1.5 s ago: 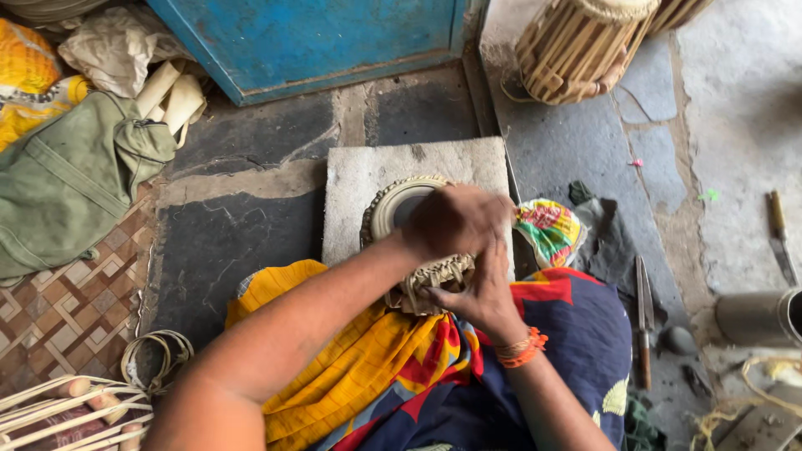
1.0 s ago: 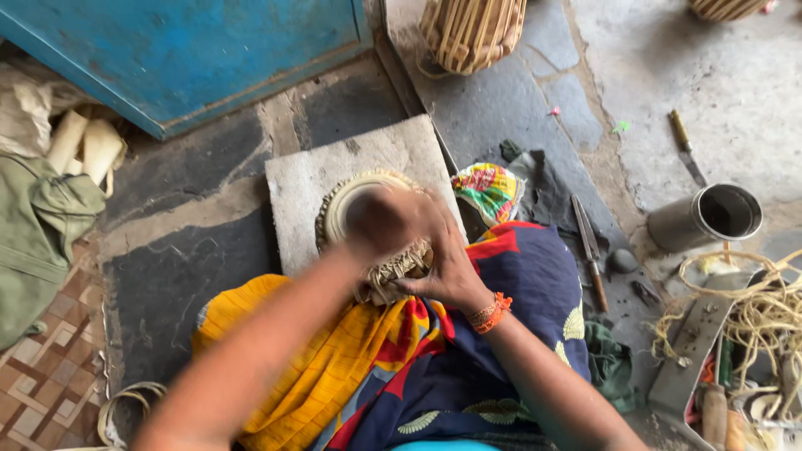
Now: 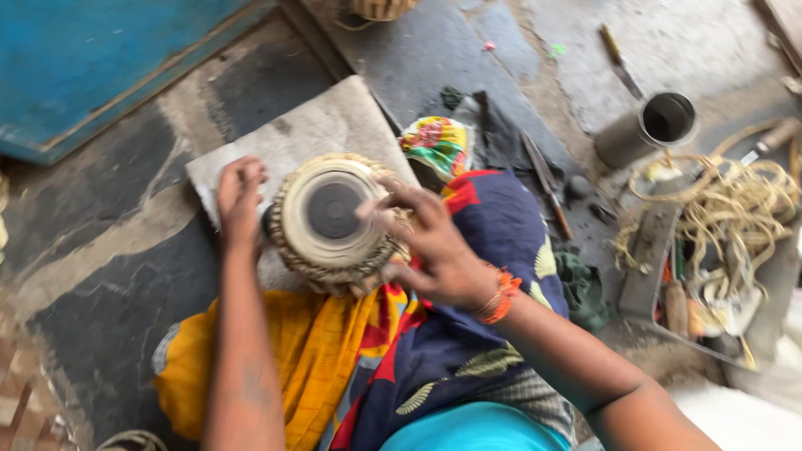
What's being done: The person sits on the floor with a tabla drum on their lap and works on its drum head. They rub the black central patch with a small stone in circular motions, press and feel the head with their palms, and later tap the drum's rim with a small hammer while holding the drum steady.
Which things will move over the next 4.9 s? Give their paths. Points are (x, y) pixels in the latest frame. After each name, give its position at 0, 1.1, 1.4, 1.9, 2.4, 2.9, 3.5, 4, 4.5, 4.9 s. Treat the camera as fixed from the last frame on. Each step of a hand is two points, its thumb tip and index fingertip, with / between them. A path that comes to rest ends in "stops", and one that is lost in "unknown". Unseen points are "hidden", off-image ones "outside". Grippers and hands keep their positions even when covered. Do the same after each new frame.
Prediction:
small tabla drum with black central patch: (336, 222) (333, 225) (333, 225) (332, 218) (333, 223) (332, 216) (322, 199) (331, 211) stops
small metal hammer: hidden hidden hidden hidden (586, 177) (441, 225) (415, 276) (440, 221) (486, 201) (447, 232)
left hand: (257, 165)/(260, 160) (271, 226)/(259, 199) (293, 271)/(235, 243) (402, 273)/(358, 213) (397, 267)/(336, 219) (396, 268)/(366, 216) (364, 227)/(339, 179) (384, 257)/(357, 212) (386, 253)/(352, 207) (381, 248)/(328, 203)
right hand: (380, 267)/(372, 217) (483, 222)/(477, 206) (533, 235)/(522, 214) (504, 195)/(487, 202) (583, 207)/(570, 202) (451, 255)/(438, 238) (437, 276)/(411, 249) (452, 248)/(445, 231) (471, 234)/(464, 222) (450, 259)/(442, 239)

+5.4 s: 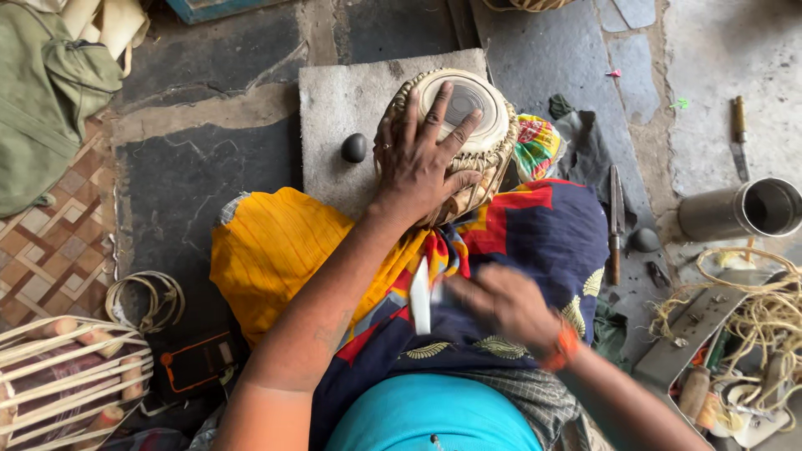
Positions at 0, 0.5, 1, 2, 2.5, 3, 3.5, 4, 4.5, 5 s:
small tabla drum with black central patch: (449, 140) (436, 152) (435, 152) (439, 155) (441, 155) (443, 155) (431, 154) (433, 146) (439, 143) (429, 138)
small metal hammer: (430, 294) (586, 269) (477, 234) (514, 240) (500, 281) (458, 254) (445, 247) (503, 233) (453, 238) (521, 225)
left hand: (478, 180)/(479, 115) (454, 210)/(459, 147) (450, 209)/(445, 139) (432, 209)/(409, 140) (437, 209)/(411, 128) (419, 206)/(387, 116) (426, 200)/(372, 116) (441, 205)/(421, 147) (423, 194)/(381, 109) (413, 184)/(368, 103)
right hand: (473, 300)/(445, 272) (553, 272)/(550, 258) (483, 267)/(487, 244) (513, 270)/(511, 245) (488, 288)/(486, 269) (464, 265)/(457, 245) (445, 261)/(454, 252) (503, 253)/(495, 236) (455, 249)/(465, 248) (521, 227)/(500, 237)

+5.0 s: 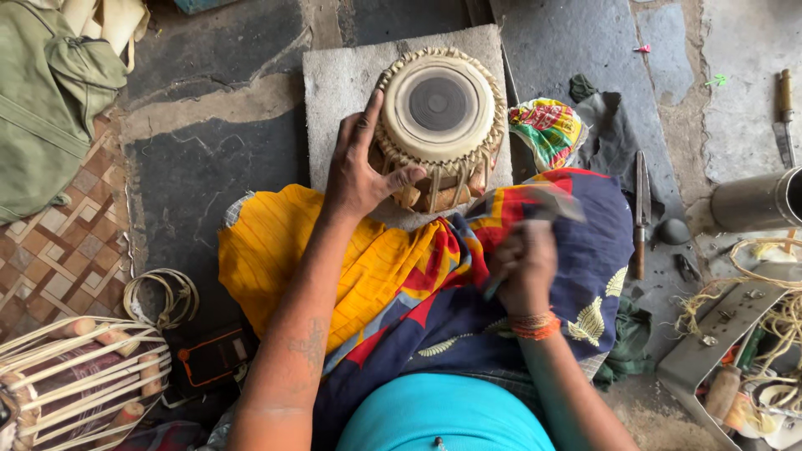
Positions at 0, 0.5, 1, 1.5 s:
small metal hammer: (539, 215) (502, 214) (495, 218) (512, 227)
left hand: (424, 175)/(375, 90) (441, 179)/(385, 98) (453, 184)/(382, 116) (436, 206)/(412, 126)
right hand: (539, 217)/(516, 228) (508, 237)/(497, 254) (491, 240)/(495, 235) (510, 249)/(500, 249)

